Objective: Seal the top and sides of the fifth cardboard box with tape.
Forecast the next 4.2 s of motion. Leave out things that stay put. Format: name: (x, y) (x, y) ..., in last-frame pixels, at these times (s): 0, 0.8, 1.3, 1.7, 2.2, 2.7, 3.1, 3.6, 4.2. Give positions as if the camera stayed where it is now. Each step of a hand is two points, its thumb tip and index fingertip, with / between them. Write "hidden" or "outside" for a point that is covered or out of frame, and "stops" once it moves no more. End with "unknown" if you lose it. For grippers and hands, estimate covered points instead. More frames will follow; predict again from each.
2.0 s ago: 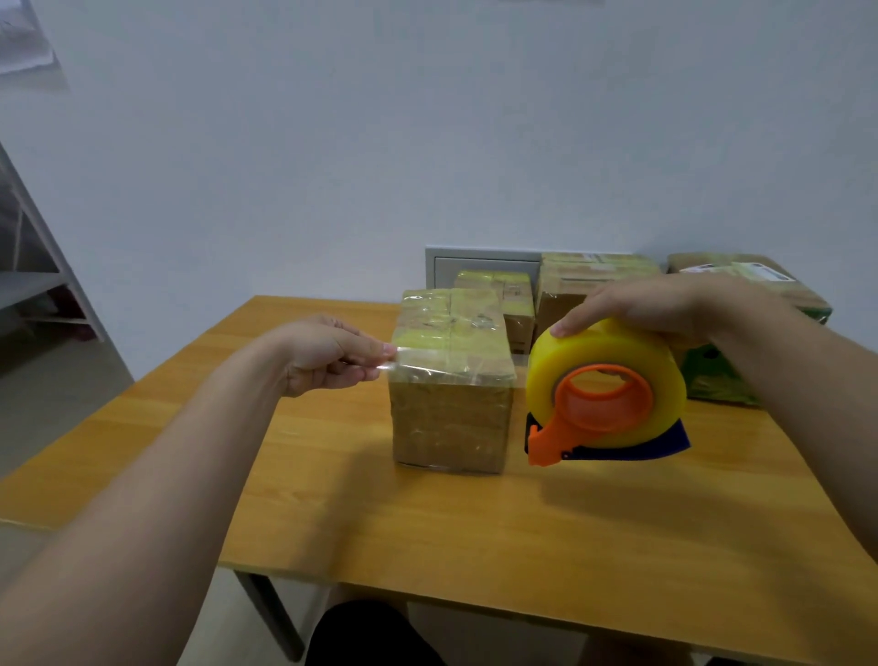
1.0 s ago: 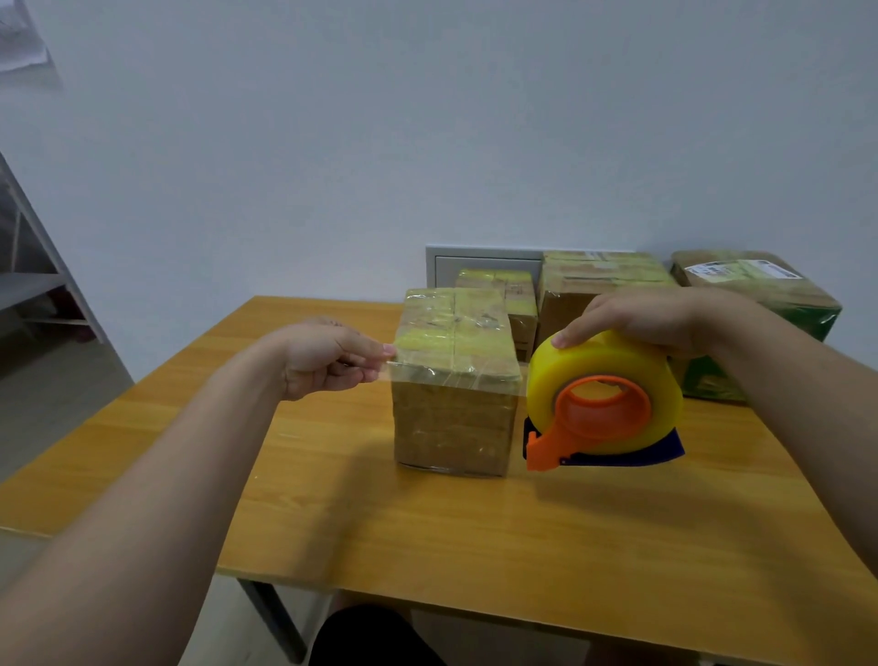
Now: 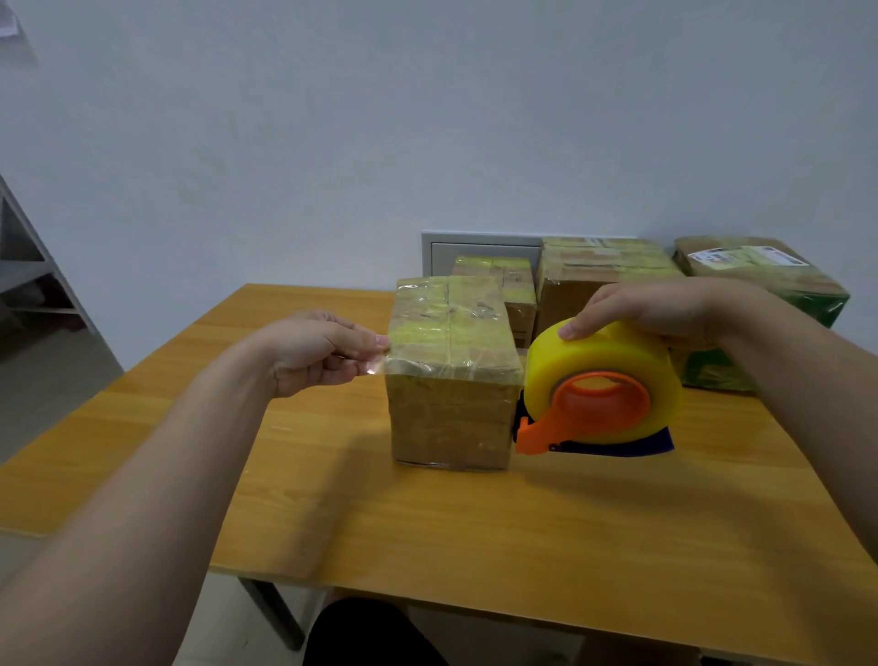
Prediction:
orange tape dispenser with yellow tape roll: (599, 394) (598, 397) (660, 388) (682, 425) (649, 459) (690, 435) (670, 426) (669, 416) (650, 409)
left hand: (388, 347)/(386, 353) (441, 307)/(455, 260) (521, 317)/(498, 288) (526, 320)/(501, 288) (527, 322)/(502, 288) (527, 325)/(501, 289) (527, 323)/(502, 288) (521, 317)/(501, 289) (508, 314)/(501, 288)
right hand: (559, 333)/(562, 342) (555, 336)/(558, 362) (618, 309)/(599, 321) (688, 353)/(636, 374) (623, 411)/(610, 411) (660, 368)/(647, 397) (678, 383)/(627, 403) (693, 385)/(632, 393) (687, 399)/(609, 385)

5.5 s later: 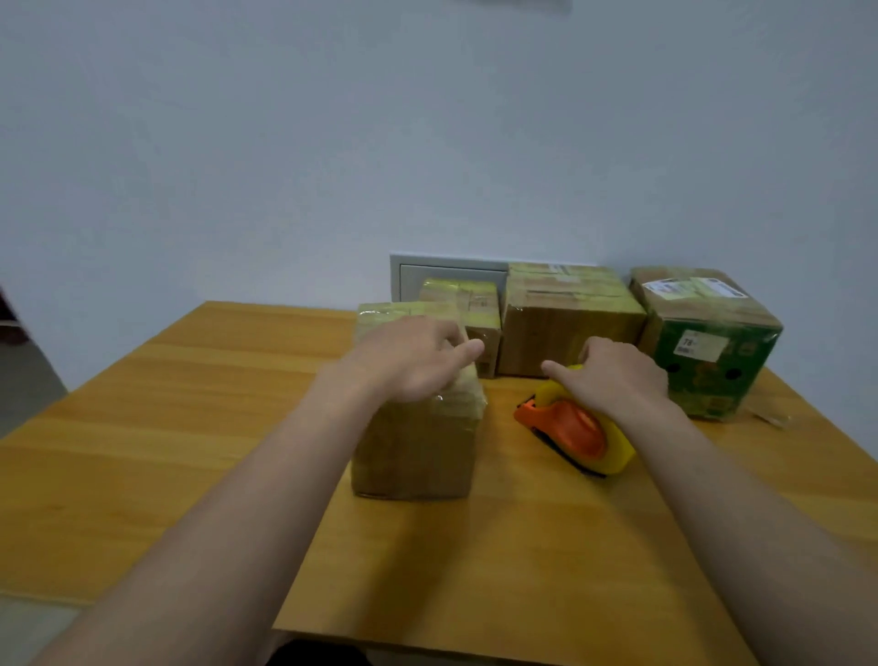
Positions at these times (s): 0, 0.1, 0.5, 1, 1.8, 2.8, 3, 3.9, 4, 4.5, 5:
taped brown cardboard box: (416, 408) (416, 408) (416, 408) (416, 408) (416, 408) (403, 400) (404, 394) (401, 397) (430, 402) (464, 402) (459, 399)
orange tape dispenser with yellow tape roll: (579, 431) (586, 417) (586, 417) (586, 417) (586, 417) (586, 417) (586, 417) (586, 417) (591, 418) (644, 421) (706, 358)
left hand: (484, 337)/(462, 343) (452, 335)/(453, 342) (414, 367)/(436, 357) (401, 360)/(408, 365) (397, 340)/(388, 381) (422, 344)/(392, 328) (396, 360)/(367, 341) (485, 381)/(458, 335) (474, 398)/(478, 345) (450, 405)/(503, 373) (567, 318)/(595, 288)
right hand: (541, 357)/(587, 363) (526, 335)/(555, 331) (377, 349)/(376, 315) (399, 395)/(398, 349) (462, 366)/(432, 378) (451, 377)/(454, 362) (486, 347)/(511, 313) (584, 347)/(608, 336) (589, 366)/(632, 363) (648, 372)/(641, 399) (748, 305)/(786, 361)

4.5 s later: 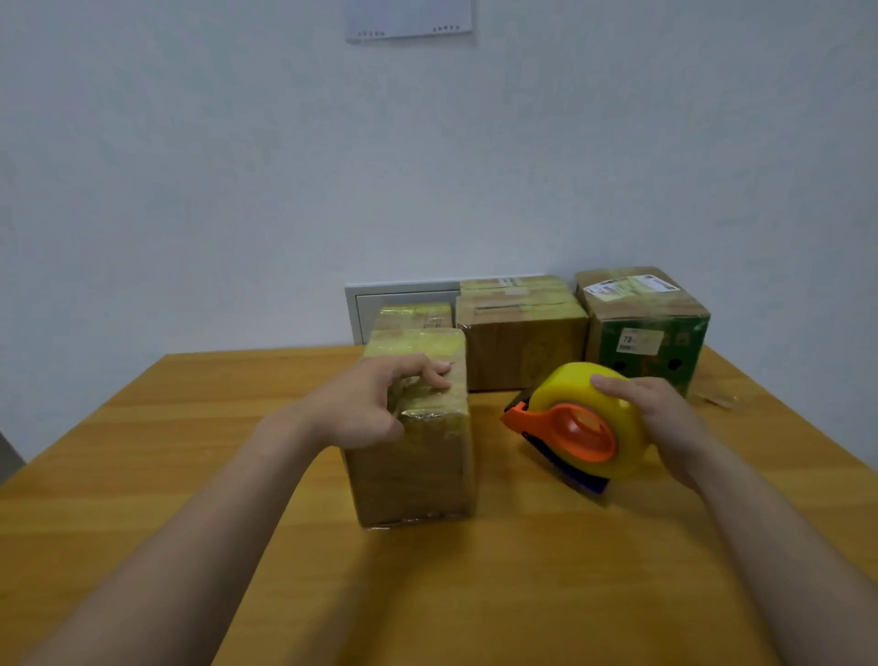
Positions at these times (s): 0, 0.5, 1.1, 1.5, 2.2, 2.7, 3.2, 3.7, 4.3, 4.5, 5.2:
orange tape dispenser with yellow tape roll: (584, 424) (604, 364) (523, 359) (524, 354) (610, 397) (585, 424) (574, 443) (574, 447) (570, 456) (566, 462) (564, 478)
left hand: (396, 434)/(445, 395) (486, 338)/(510, 306) (421, 345)/(437, 346) (411, 359)/(418, 344) (370, 363)/(372, 366) (332, 394)/(341, 396) (321, 410)/(329, 414) (323, 414)/(331, 419) (328, 417)/(339, 423) (335, 420)/(338, 425) (490, 369)/(467, 347)
right hand: (581, 377)/(583, 402) (639, 309)/(673, 358) (545, 293)/(568, 345) (534, 284)/(555, 317) (537, 314)/(549, 342) (537, 370)/(560, 384) (538, 384)/(553, 409) (550, 397)/(553, 412) (531, 399)/(547, 423) (523, 403)/(539, 426) (533, 435)/(541, 420)

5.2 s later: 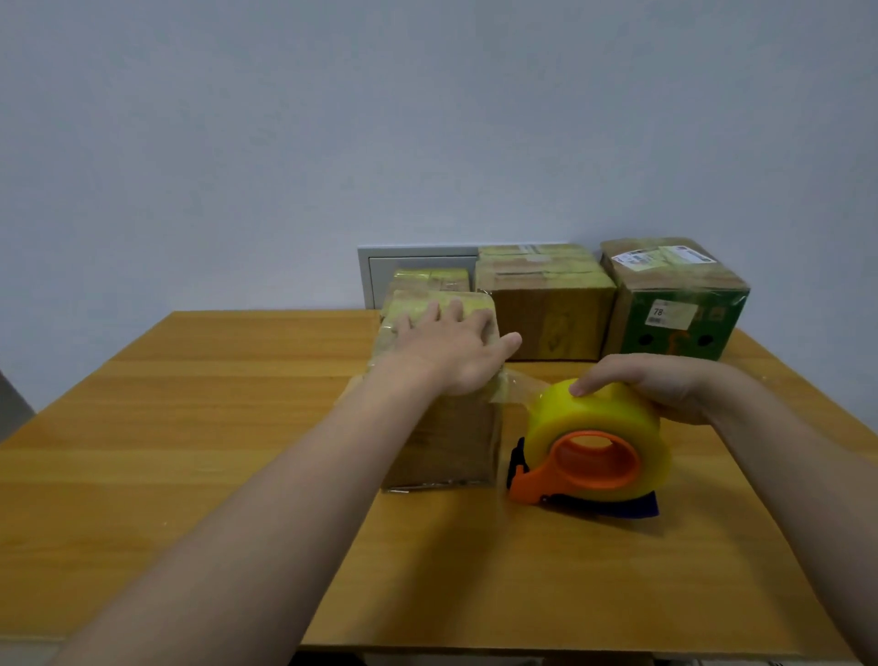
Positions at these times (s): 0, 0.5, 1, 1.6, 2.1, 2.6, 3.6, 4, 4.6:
orange tape dispenser with yellow tape roll: (593, 450) (612, 438) (657, 443) (643, 420) (662, 422) (645, 411) (598, 368) (582, 353) (561, 393)
left hand: (517, 335)/(490, 313) (512, 343)/(488, 306) (497, 329)/(488, 304) (502, 332)/(491, 305) (504, 332)/(491, 305) (496, 327)/(493, 305) (488, 326)/(493, 304) (496, 327)/(492, 314) (467, 287)/(474, 296)
right hand: (563, 405)/(568, 390) (580, 368)/(576, 388) (693, 386)/(631, 394) (707, 375)/(641, 398) (730, 353)/(678, 401) (734, 385)/(636, 385) unknown

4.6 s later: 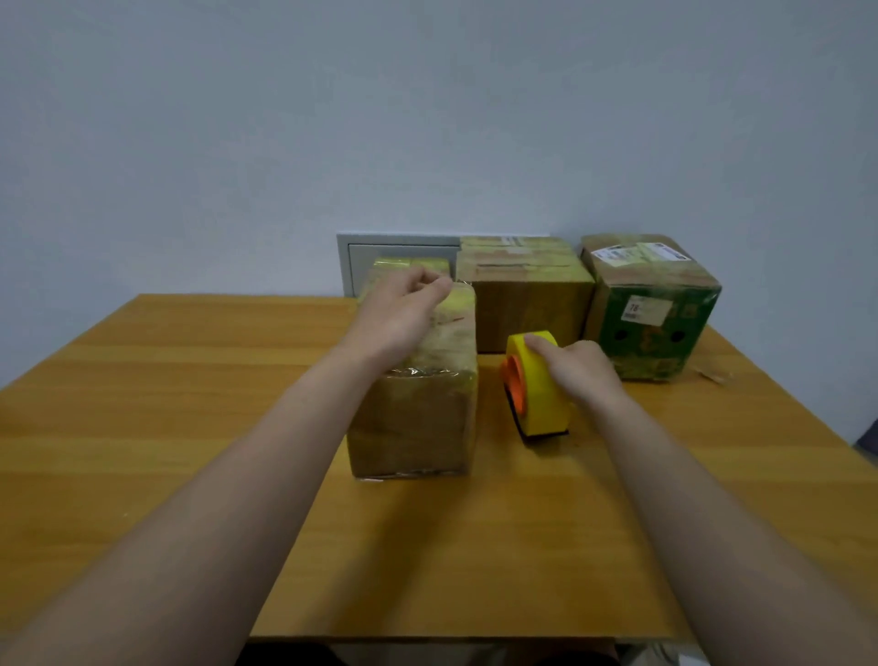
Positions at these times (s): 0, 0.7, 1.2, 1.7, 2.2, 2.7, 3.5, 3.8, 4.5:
taped brown cardboard box: (414, 382) (414, 382) (414, 382) (415, 376) (413, 374) (428, 370) (389, 388) (377, 397) (376, 402)
left hand: (445, 277)/(452, 286) (336, 331)/(343, 364) (381, 290)/(386, 311) (359, 315)/(390, 332) (341, 318)/(388, 347) (379, 306)/(396, 334) (421, 349)/(420, 357) (333, 309)/(326, 306) (385, 395)/(334, 303)
right hand: (527, 333)/(546, 372) (466, 341)/(482, 379) (398, 337)/(402, 313) (432, 320)/(423, 330) (446, 312)/(424, 333) (448, 309)/(432, 347) (452, 309)/(467, 310) (413, 339)/(443, 303) (404, 353)/(430, 297)

